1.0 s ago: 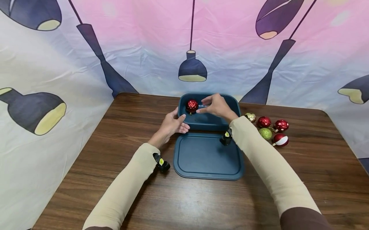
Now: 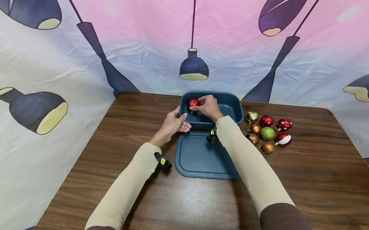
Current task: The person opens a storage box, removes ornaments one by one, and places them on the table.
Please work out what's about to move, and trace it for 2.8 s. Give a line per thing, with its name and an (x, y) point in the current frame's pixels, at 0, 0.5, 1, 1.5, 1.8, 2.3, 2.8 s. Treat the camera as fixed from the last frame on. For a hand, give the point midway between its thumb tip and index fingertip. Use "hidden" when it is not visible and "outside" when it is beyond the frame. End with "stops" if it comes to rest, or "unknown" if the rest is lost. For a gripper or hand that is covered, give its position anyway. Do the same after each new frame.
red textured ball ornament: (194, 104) (196, 102) (204, 97) (231, 98) (254, 107) (283, 130) (286, 147)
right hand: (190, 104) (192, 101) (200, 96) (228, 99) (252, 108) (283, 132) (286, 148)

